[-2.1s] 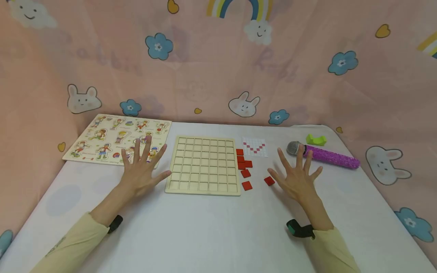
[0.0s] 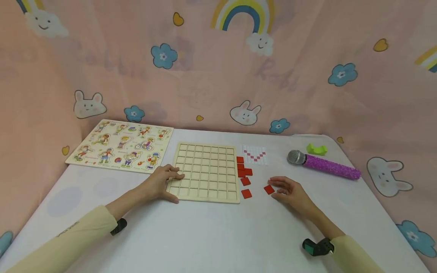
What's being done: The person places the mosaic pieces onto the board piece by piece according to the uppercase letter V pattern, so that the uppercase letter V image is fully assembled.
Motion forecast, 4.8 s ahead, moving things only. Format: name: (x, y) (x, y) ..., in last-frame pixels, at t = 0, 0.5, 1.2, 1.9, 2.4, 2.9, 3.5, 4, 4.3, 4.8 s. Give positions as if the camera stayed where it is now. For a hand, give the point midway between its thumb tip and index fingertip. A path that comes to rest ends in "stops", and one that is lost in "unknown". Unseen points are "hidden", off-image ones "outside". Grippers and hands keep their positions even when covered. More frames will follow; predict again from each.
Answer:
red square mosaic tile: (269, 190) (268, 191) (262, 186) (244, 183) (232, 181) (222, 181) (215, 183) (209, 185) stops
right hand: (276, 185) (276, 186) (271, 183) (252, 180) (240, 179) (230, 178) (223, 180) (217, 181) stops

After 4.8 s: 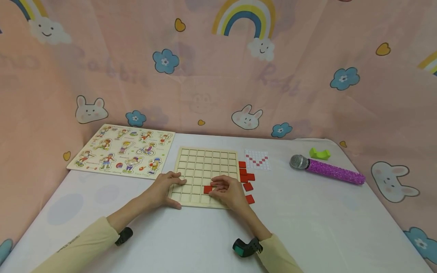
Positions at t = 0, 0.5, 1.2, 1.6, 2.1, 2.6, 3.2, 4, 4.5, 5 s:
red square mosaic tile: (250, 199) (250, 199) (250, 199) (250, 199) (250, 199) (250, 199) (250, 199) (250, 199) (249, 197) (241, 194)
left hand: (191, 193) (191, 193) (191, 193) (191, 193) (191, 193) (188, 193) (184, 195) (180, 198) stops
right hand: (217, 186) (218, 186) (219, 188) (217, 188) (219, 186) (241, 181) (261, 189) (258, 197) (259, 195) (252, 192)

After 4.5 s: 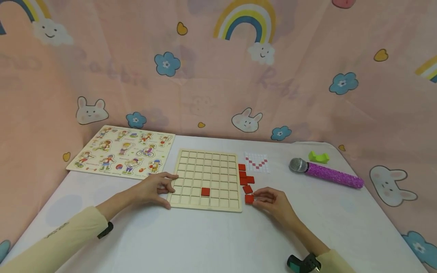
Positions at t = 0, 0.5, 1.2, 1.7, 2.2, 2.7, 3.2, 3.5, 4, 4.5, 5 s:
red square mosaic tile: (249, 199) (240, 196) (226, 190) (215, 187) (207, 184) (204, 182) (201, 183) (198, 183) stops
right hand: (259, 197) (251, 194) (237, 188) (226, 184) (217, 182) (214, 181) (210, 180) (209, 180) (209, 180) (208, 179) (228, 180)

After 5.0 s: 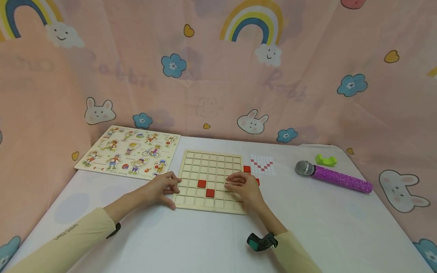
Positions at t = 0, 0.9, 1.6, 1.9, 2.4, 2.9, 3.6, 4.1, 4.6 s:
red square mosaic tile: (252, 191) (252, 191) (251, 193) (251, 193) (250, 194) (250, 194) (251, 192) (247, 190) (241, 188)
right hand: (233, 181) (261, 190) (262, 192) (262, 192) (260, 192) (259, 192) (261, 190) (257, 188) (251, 186)

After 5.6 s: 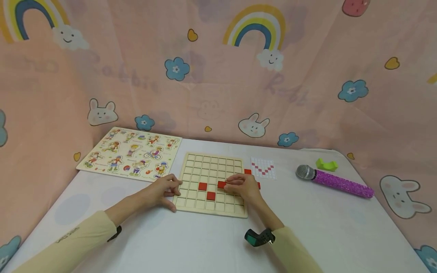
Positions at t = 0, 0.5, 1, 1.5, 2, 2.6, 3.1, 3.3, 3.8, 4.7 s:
red square mosaic tile: (222, 185) (214, 183) (209, 181) (204, 179) (201, 178) (197, 178) stops
right hand: (232, 183) (224, 181) (219, 179) (214, 177) (211, 176) (207, 176) (207, 175) (207, 175) (217, 171) (254, 176)

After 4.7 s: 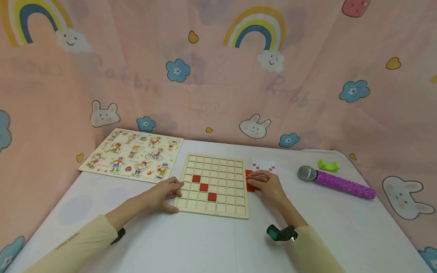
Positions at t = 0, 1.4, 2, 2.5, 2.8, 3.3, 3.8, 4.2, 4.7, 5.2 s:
red square mosaic tile: hidden (260, 185) (251, 180) (241, 177) (234, 176) (224, 175) (213, 174) (206, 173) (201, 172) (196, 172)
right hand: (255, 177) (269, 183) (262, 179) (250, 176) (243, 174) (234, 173) (222, 172) (216, 171) (210, 171) (205, 170)

